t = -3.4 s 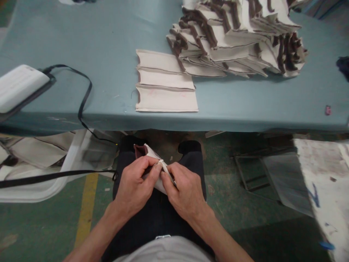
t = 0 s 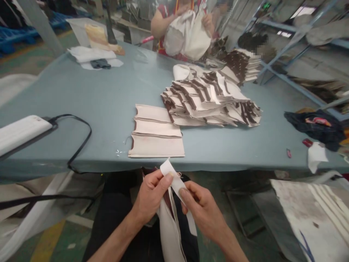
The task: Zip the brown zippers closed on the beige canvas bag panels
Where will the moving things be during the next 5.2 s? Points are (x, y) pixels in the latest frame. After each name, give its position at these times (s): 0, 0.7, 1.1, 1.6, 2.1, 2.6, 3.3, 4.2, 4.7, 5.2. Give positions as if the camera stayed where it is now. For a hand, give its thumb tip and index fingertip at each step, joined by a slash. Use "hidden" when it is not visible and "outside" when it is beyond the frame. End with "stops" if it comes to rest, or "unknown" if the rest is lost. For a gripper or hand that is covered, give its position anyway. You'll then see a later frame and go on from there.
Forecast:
beige canvas bag panel with brown lining: (169, 222) (165, 261) outside (156, 257) (152, 257) (151, 255) (144, 242) (137, 261) (153, 239) (150, 226)
white fabric strip: (179, 188) (164, 210) (148, 218) (158, 217) (159, 227) (154, 230) (150, 219) (149, 232) (170, 217) (161, 220)
left hand: (175, 174)/(179, 180) (166, 215)/(167, 233) (151, 230)/(154, 247) (154, 231)/(156, 242) (151, 225)/(143, 243) (148, 222)/(139, 241) (144, 209)/(145, 228) outside (145, 232)/(146, 243) (151, 214)/(161, 212)
right hand: (179, 188)/(182, 204) (162, 214)/(159, 211) (143, 221)/(139, 226) (155, 215)/(154, 226) (150, 230)/(158, 242) (150, 223)/(153, 222) (150, 221)/(142, 222) (147, 229)/(147, 245) (170, 213)/(170, 218) (163, 209)/(165, 223)

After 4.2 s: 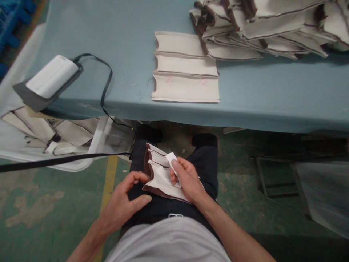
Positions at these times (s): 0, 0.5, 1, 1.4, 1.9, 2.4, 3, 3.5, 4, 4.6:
beige canvas bag panel with brown lining: (164, 180) (177, 166) (174, 150) (173, 149) (170, 152) (169, 152) (167, 153) (167, 155) (168, 155) (171, 157)
white fabric strip: (173, 163) (195, 150) (187, 144) (183, 138) (180, 139) (176, 140) (174, 142) (173, 143) (173, 144) (173, 148)
left hand: (149, 191)/(147, 183) (169, 157)/(170, 165) (175, 139)/(186, 141) (174, 133)/(184, 136) (172, 137)/(183, 139) (165, 136)/(177, 137) (163, 136)/(173, 139) (166, 141)/(165, 146) (168, 145)/(168, 148) (167, 149)/(169, 152)
right hand: (171, 159)/(171, 172) (197, 145)/(195, 152) (189, 134)/(192, 149) (185, 130)/(185, 139) (177, 134)/(182, 141) (173, 133)/(179, 142) (172, 135)/(179, 143) (168, 136)/(176, 145) (168, 138)/(177, 146) (168, 142)/(176, 148)

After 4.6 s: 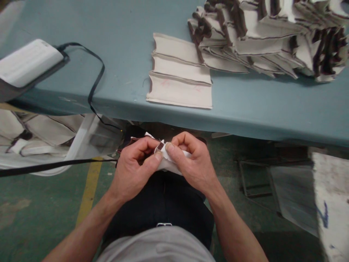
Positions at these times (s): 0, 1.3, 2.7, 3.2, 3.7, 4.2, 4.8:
beige canvas bag panel with brown lining: (165, 162) (163, 165) (169, 186) (164, 192) (165, 185) (169, 192) (166, 193)
white fabric strip: (168, 153) (169, 164) (173, 217) (174, 217) (173, 212) (176, 221) (182, 229)
left hand: (162, 153)/(164, 157) (161, 154)/(164, 159) (153, 168)/(169, 175) (151, 172)/(171, 172) (164, 158)/(153, 178) (169, 174)/(156, 188) (165, 194)/(149, 200)
right hand: (164, 146)/(171, 153) (169, 138)/(171, 155) (166, 174)/(186, 179) (164, 176)/(175, 175) (170, 166)/(179, 176) (178, 176)/(178, 183) (173, 180)/(175, 191)

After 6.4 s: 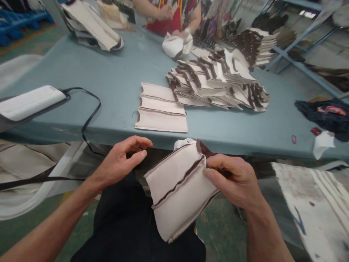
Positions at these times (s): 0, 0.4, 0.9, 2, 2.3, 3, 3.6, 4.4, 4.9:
beige canvas bag panel with brown lining: (183, 189) (178, 196) (177, 197) (172, 202) (157, 207) (161, 202) (163, 202) (156, 202) (143, 195)
white fabric strip: (184, 143) (164, 150) (171, 149) (157, 163) hidden hidden hidden hidden hidden
left hand: (149, 152)/(151, 147) (152, 158)/(165, 135) (178, 154)/(174, 154) (142, 184)/(151, 180) (160, 174)/(172, 178) (163, 176)/(164, 185) (164, 171)/(161, 180) (163, 180)/(154, 184) (154, 171)/(147, 181)
right hand: (203, 167)/(205, 176) (201, 183)/(208, 200) (197, 190)/(208, 204) (190, 180)/(194, 191) (181, 179)/(185, 190) (163, 186)/(177, 178) (165, 180)/(177, 175) (158, 176)/(165, 174) (163, 166)/(161, 173)

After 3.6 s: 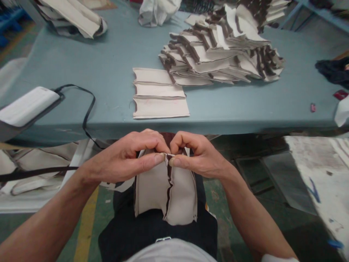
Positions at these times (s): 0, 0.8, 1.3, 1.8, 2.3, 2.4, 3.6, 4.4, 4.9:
beige canvas bag panel with brown lining: (166, 186) (160, 186) (146, 181) (153, 183) (164, 184) (166, 183) (154, 189) (144, 191) (151, 199)
white fabric strip: hidden hidden hidden hidden hidden hidden (114, 211) (102, 202) (91, 217)
left hand: (164, 156)/(163, 165) (164, 165)/(156, 170) (154, 157)/(149, 167) (148, 150)/(147, 155) (146, 155)/(155, 161) (147, 156)/(158, 159) (150, 161)/(147, 167) (142, 151)/(133, 171) (154, 162)/(147, 176)
right hand: (163, 164)/(178, 159) (160, 162)/(166, 159) (164, 152)/(162, 159) (157, 153)/(160, 157) (160, 155)/(168, 161) (160, 155)/(169, 160) (162, 153)/(161, 162) (133, 162)/(169, 170) (132, 174)/(173, 168)

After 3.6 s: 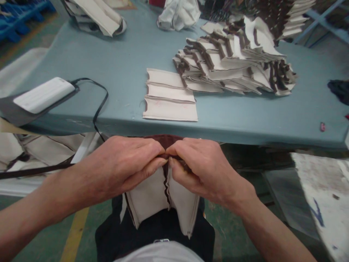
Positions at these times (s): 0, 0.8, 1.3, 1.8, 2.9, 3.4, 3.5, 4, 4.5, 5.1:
beige canvas bag panel with brown lining: (162, 191) (158, 193) (165, 202) (171, 197) (179, 186) (170, 184) (170, 186) (169, 189) (170, 193) (172, 187)
white fabric strip: (123, 208) (118, 199) (109, 213) (111, 182) hidden hidden hidden hidden hidden hidden
left hand: (161, 162)/(156, 168) (163, 154)/(146, 170) (172, 165)/(159, 177) (127, 138)/(133, 158) (175, 156)/(169, 161) (169, 153)/(165, 164) (167, 153)/(166, 161) (165, 152)/(163, 158) (155, 154)/(161, 159) (156, 153)/(167, 151)
right hand: (174, 156)/(170, 165) (150, 162)/(180, 174) (153, 175)/(185, 173) (197, 161)/(204, 166) (180, 155)/(182, 154) (186, 147)/(178, 155) (185, 147)/(178, 155) (175, 157)/(178, 162) stops

